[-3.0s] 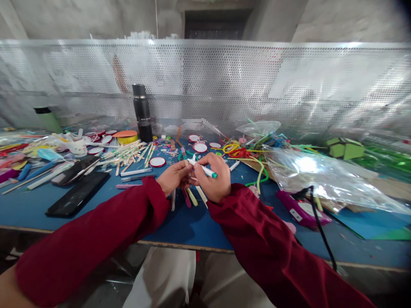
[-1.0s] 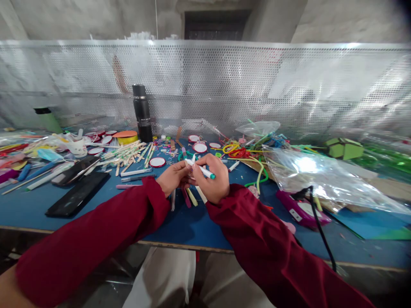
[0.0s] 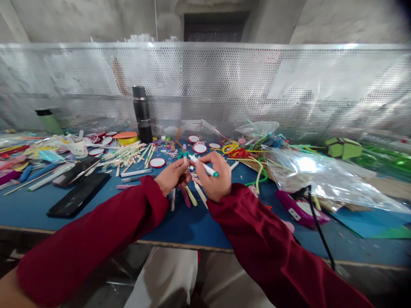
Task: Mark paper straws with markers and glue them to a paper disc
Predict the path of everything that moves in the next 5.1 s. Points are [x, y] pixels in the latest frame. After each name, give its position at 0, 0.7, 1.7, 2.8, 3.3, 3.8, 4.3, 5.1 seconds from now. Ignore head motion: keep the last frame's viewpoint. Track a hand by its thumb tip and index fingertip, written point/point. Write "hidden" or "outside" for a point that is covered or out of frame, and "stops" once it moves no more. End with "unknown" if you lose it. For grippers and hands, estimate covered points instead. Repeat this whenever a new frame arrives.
left hand: [192, 161]/[194, 166] [194, 163]/[193, 169] [198, 169]/[193, 173] [197, 168]/[194, 171] [196, 167]/[193, 170] [197, 169]/[193, 172] stops

